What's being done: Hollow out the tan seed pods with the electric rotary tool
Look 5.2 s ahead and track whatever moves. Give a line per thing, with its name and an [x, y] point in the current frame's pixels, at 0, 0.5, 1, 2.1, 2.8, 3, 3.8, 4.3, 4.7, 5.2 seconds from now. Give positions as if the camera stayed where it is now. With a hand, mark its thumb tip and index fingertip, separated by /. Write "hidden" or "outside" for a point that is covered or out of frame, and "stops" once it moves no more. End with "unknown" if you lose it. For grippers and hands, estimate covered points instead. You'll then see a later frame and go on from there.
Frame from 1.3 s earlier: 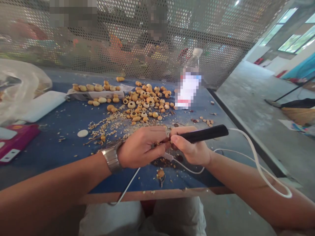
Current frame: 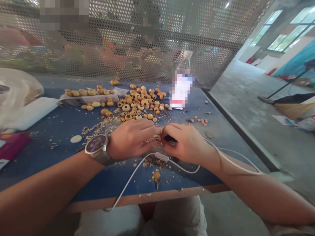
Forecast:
black corded rotary tool: [169, 139] [168, 142] hidden [168, 146] hidden hidden hidden hidden hidden hidden
left hand: [159, 140]/[156, 140] [159, 140]/[154, 147] [160, 137]/[154, 143] [156, 142]/[151, 145] [159, 136]/[148, 148] [160, 138]/[152, 150] [160, 146]/[150, 153] [156, 135]/[147, 145] [159, 139]/[149, 150] [158, 142]/[151, 150]
right hand: [164, 142]/[164, 142] [163, 142]/[165, 144] [162, 140]/[165, 141] [162, 145]/[163, 148] [161, 143]/[164, 144] [161, 143]/[164, 143] [160, 152]/[161, 150] [160, 138]/[163, 137] [159, 141]/[161, 140] [160, 147]/[162, 146]

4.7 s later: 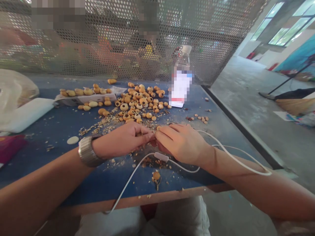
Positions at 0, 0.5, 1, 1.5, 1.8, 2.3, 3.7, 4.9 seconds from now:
black corded rotary tool: hidden hidden [181, 130] [180, 139] [175, 136] [153, 136] hidden hidden
pink-tipped grinding bit: hidden hidden [163, 123] [184, 107] [203, 93] hidden hidden hidden
left hand: [158, 139]/[148, 150] [156, 142]/[150, 150] [164, 144]/[160, 127] [168, 155]/[163, 126] [167, 167]/[163, 123] [158, 139]/[158, 133] [151, 142]/[145, 141] [154, 139]/[150, 139]
right hand: [158, 141]/[160, 140] [159, 147]/[162, 146] [168, 131]/[165, 130] [173, 122]/[170, 128] [185, 116]/[182, 117] [161, 130]/[167, 138] [153, 145]/[162, 154] [154, 135]/[166, 146]

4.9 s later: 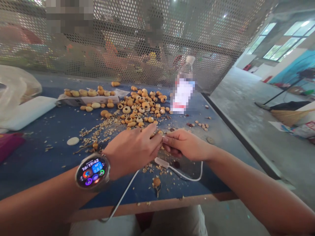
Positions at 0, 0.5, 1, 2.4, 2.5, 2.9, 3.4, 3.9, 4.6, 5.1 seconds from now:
left hand: [157, 144]/[153, 144] [154, 147]/[151, 149] [159, 142]/[157, 142] [161, 145]/[159, 144] [161, 146]/[156, 146] [162, 143]/[155, 147] [156, 143]/[150, 147] [157, 140]/[150, 144] [160, 143]/[150, 151] [160, 139]/[155, 145]
right hand: [159, 140]/[168, 152] [158, 147]/[166, 156] [159, 141]/[164, 146] [166, 149]/[168, 154] [166, 150]/[167, 156] [165, 147]/[166, 149] [165, 144]/[167, 146] [161, 144]/[163, 142] [162, 147]/[164, 146] [166, 141]/[166, 142]

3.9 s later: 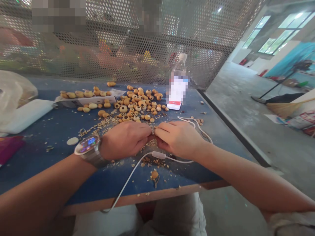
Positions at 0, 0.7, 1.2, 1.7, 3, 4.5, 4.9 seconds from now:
black corded rotary tool: hidden hidden [166, 139] [165, 137] [169, 136] [169, 143] [175, 129]
left hand: [152, 136]/[146, 140] [155, 138]/[146, 147] [155, 134]/[151, 140] [157, 136]/[152, 139] [156, 136]/[153, 135] [161, 142]/[149, 150] [146, 125]/[144, 128]
right hand: [157, 139]/[159, 138] [158, 142]/[160, 142] [161, 137]/[162, 137] [160, 137]/[161, 137] [164, 136]/[161, 136] [159, 148]/[158, 144] [169, 131]/[165, 129]

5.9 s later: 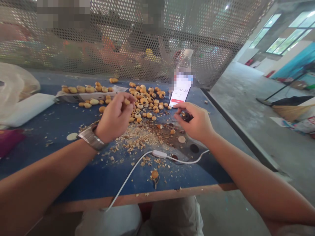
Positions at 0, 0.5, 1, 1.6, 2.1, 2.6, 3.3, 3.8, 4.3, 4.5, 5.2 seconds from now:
black corded rotary tool: [186, 116] [181, 121] [174, 135] [173, 137] [173, 135] [169, 137] stops
tan seed pod: [127, 102] [134, 115] [142, 128] [143, 131] [143, 131] [140, 129] [139, 128] [139, 128] [141, 132] [141, 133] [140, 122]
left hand: [133, 107]/[137, 104] [143, 126]/[144, 127] [150, 126]/[149, 129] [151, 129]/[148, 133] [154, 130]/[149, 136] [150, 124]/[145, 129] [148, 123]/[144, 128] [148, 123]/[144, 128] [151, 127]/[148, 130] [152, 130]/[151, 129] [156, 128]/[154, 121]
right hand: [177, 116]/[174, 107] [170, 124]/[167, 115] [162, 139]/[157, 128] [160, 141]/[154, 130] [157, 145]/[157, 129] [158, 142]/[158, 136] [155, 148]/[156, 134] [156, 147]/[157, 133] [156, 145]/[156, 132] [157, 143]/[156, 125] [159, 144]/[163, 131]

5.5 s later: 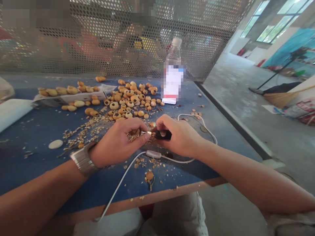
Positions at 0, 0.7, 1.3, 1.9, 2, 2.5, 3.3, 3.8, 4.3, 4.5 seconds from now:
black corded rotary tool: [164, 135] [163, 135] [163, 136] [163, 136] [163, 136] [163, 138] [163, 135] [160, 137] [157, 141] [157, 141]
left hand: [149, 134]/[147, 137] [150, 138]/[148, 138] [150, 139]/[150, 136] [152, 137]/[152, 138] [151, 137]/[152, 137] [152, 139]/[149, 142] [146, 127]/[146, 129] [150, 136]/[151, 143] [151, 139]/[148, 147] [150, 141]/[149, 145]
right hand: [155, 141]/[157, 131] [155, 140]/[152, 134] [156, 139]/[152, 135] [156, 139]/[153, 136] [156, 140]/[153, 136] [155, 142]/[153, 140] [156, 138]/[154, 135] [156, 139]/[156, 135] [154, 140]/[156, 139] [154, 141]/[157, 140]

